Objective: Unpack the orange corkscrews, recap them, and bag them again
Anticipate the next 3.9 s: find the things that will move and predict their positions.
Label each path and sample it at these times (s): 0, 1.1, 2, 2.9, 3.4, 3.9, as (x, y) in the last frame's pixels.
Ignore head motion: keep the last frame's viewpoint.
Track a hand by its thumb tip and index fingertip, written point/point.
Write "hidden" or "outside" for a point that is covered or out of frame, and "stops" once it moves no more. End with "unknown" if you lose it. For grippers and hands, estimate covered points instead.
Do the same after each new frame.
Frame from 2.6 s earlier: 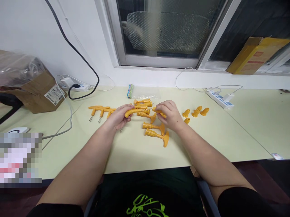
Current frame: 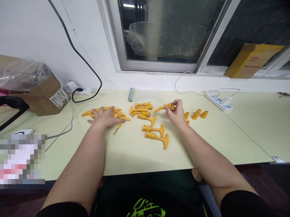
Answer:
orange T-handle corkscrew: (161, 108) (161, 109) (147, 119) (145, 110) (139, 113) (103, 103)
orange corkscrew cap: (171, 106) (170, 107) (158, 119) (159, 113) (154, 116) (167, 113)
left hand: (125, 121)/(113, 108) (119, 108)/(117, 105) (145, 121)/(143, 120) (136, 113)/(134, 104) (137, 108)/(135, 112) (107, 103)/(105, 98)
right hand: (166, 107)/(172, 105) (165, 108)/(167, 103) (154, 114)/(157, 117) (157, 115)/(160, 112) (155, 120)/(157, 118) (166, 115)/(165, 112)

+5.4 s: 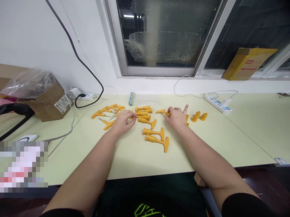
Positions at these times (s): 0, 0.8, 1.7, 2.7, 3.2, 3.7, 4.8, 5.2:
orange T-handle corkscrew: (162, 112) (141, 118) (113, 113) hidden hidden hidden hidden hidden
orange T-handle corkscrew: (150, 123) (150, 123) (150, 123) (150, 123) (152, 123) (147, 127) (150, 120) (143, 116)
orange corkscrew cap: (168, 114) (154, 120) (164, 118) (169, 119) (169, 119) (169, 119) hidden hidden
orange corkscrew cap: (142, 120) (142, 120) (142, 120) (144, 121) (144, 120) (139, 124) (159, 114) (155, 121)
left hand: (135, 119)/(137, 119) (140, 115)/(137, 111) (119, 113)/(117, 111) (115, 115)/(114, 110) (145, 123)/(147, 119) (139, 113)/(139, 117) (148, 126)/(148, 121) (139, 113)/(139, 107)
right hand: (169, 115)/(168, 114) (153, 121)/(155, 119) (162, 120)/(162, 118) (152, 127)/(151, 128) (155, 123)/(154, 121) (151, 131)/(148, 127) (160, 110)/(161, 116) (151, 123)/(153, 120)

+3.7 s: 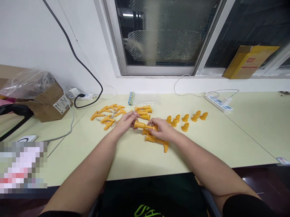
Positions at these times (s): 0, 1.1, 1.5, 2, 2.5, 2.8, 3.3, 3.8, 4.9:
orange T-handle corkscrew: (147, 127) (150, 120) (143, 117) (143, 117) (138, 116) (115, 108) hidden hidden hidden
orange T-handle corkscrew: (138, 117) (138, 117) (138, 117) (138, 117) (138, 117) (138, 117) (138, 117) (147, 116) (145, 120)
orange corkscrew cap: (139, 125) (159, 115) (154, 121) (156, 119) (156, 120) (165, 120) hidden hidden hidden
orange corkscrew cap: (146, 117) (146, 117) (146, 117) (146, 117) (146, 117) (146, 117) (146, 117) (156, 116) (156, 120)
left hand: (139, 114)/(139, 117) (147, 126)/(147, 121) (139, 113)/(138, 107) (140, 119)/(139, 112) (137, 113)/(137, 117) (119, 109)/(119, 110) (120, 117)/(116, 114) (128, 115)/(128, 108) (136, 115)/(137, 114)
right hand: (151, 131)/(148, 127) (159, 110)/(160, 116) (151, 123)/(153, 120) (154, 121)/(155, 119) (154, 122)/(156, 120) (164, 120)/(165, 119) (149, 124)/(146, 119) (152, 117)/(153, 115) (155, 122)/(154, 120)

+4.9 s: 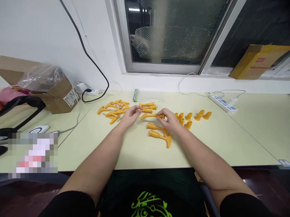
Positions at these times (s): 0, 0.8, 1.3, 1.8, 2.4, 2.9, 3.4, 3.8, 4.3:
orange T-handle corkscrew: (149, 116) (139, 107) (118, 105) hidden hidden hidden hidden hidden hidden
orange T-handle corkscrew: (161, 129) (161, 129) (161, 129) (161, 128) (157, 118) (152, 116) (143, 113) (121, 107) (118, 110)
orange corkscrew cap: (160, 116) (164, 112) (173, 116) (174, 119) hidden hidden hidden hidden hidden
orange corkscrew cap: (151, 126) (151, 126) (151, 126) (151, 127) (167, 113) (162, 116) (161, 114) (169, 113) hidden
left hand: (141, 111)/(141, 110) (140, 110)/(134, 114) (122, 106)/(119, 110) (120, 109)/(113, 109) (142, 115)/(142, 107) (151, 120)/(151, 115) (141, 107)/(139, 107) (126, 105)/(121, 105) (124, 111)/(120, 110)
right hand: (158, 118)/(158, 117) (163, 114)/(165, 113) (173, 119)/(170, 116) (154, 131)/(151, 125) (162, 108)/(167, 112) (160, 110)/(164, 115) (159, 118)/(162, 117) (167, 116)/(165, 112) (171, 115)/(170, 113)

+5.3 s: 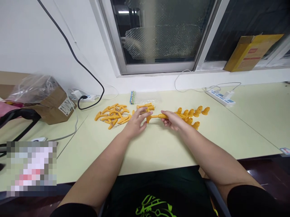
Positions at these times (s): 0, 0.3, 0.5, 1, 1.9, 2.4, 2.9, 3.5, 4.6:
orange T-handle corkscrew: (153, 116) (152, 116) (150, 118) (123, 107) hidden hidden hidden hidden hidden
orange T-handle corkscrew: (138, 113) (138, 113) (138, 113) (138, 113) (136, 114) (142, 118) (146, 117) (141, 118) (115, 110)
orange corkscrew cap: (163, 116) (162, 119) (161, 121) (165, 116) (173, 109) stops
orange corkscrew cap: (146, 112) (146, 112) (146, 112) (146, 112) (145, 111) (149, 117) (158, 122) (158, 120) hidden
left hand: (146, 122)/(153, 114) (147, 120)/(152, 115) (148, 121)/(150, 116) (126, 106)/(123, 103) (134, 118)/(135, 112) (139, 120)/(141, 120) (146, 118)/(146, 112) (140, 112)/(138, 112) (121, 113)/(115, 107)
right hand: (161, 111)/(162, 115) (159, 113)/(159, 117) (156, 115)/(158, 120) (163, 117)/(163, 114) (162, 120)/(161, 116) (157, 123)/(155, 117) (153, 117)/(154, 122) (156, 122)/(154, 120) (152, 116)/(149, 107)

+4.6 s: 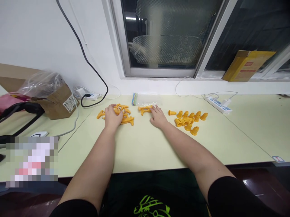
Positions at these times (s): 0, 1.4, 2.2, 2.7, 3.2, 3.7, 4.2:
orange T-handle corkscrew: (146, 111) (146, 114) (147, 111) (145, 115) (129, 111) (117, 111) hidden
orange T-handle corkscrew: (143, 108) (143, 108) (143, 108) (143, 108) (143, 108) (143, 108) (147, 125)
orange corkscrew cap: (153, 110) (156, 115) (158, 113) (157, 117) (165, 117) (168, 117) (171, 116)
orange corkscrew cap: (150, 107) (150, 107) (150, 107) (150, 107) (150, 107) (150, 107) (151, 117)
left hand: (122, 113)/(118, 107) (141, 115)/(143, 114) (141, 116)/(138, 116) (144, 118)/(142, 120) (128, 109)/(128, 117) (121, 111)/(117, 113) (148, 129)/(151, 120)
right hand: (152, 119)/(150, 109) (153, 118)/(154, 116) (158, 117)/(160, 117) (156, 113)/(158, 115) (164, 118)/(165, 117) (159, 119)/(157, 111) (151, 124)/(147, 123)

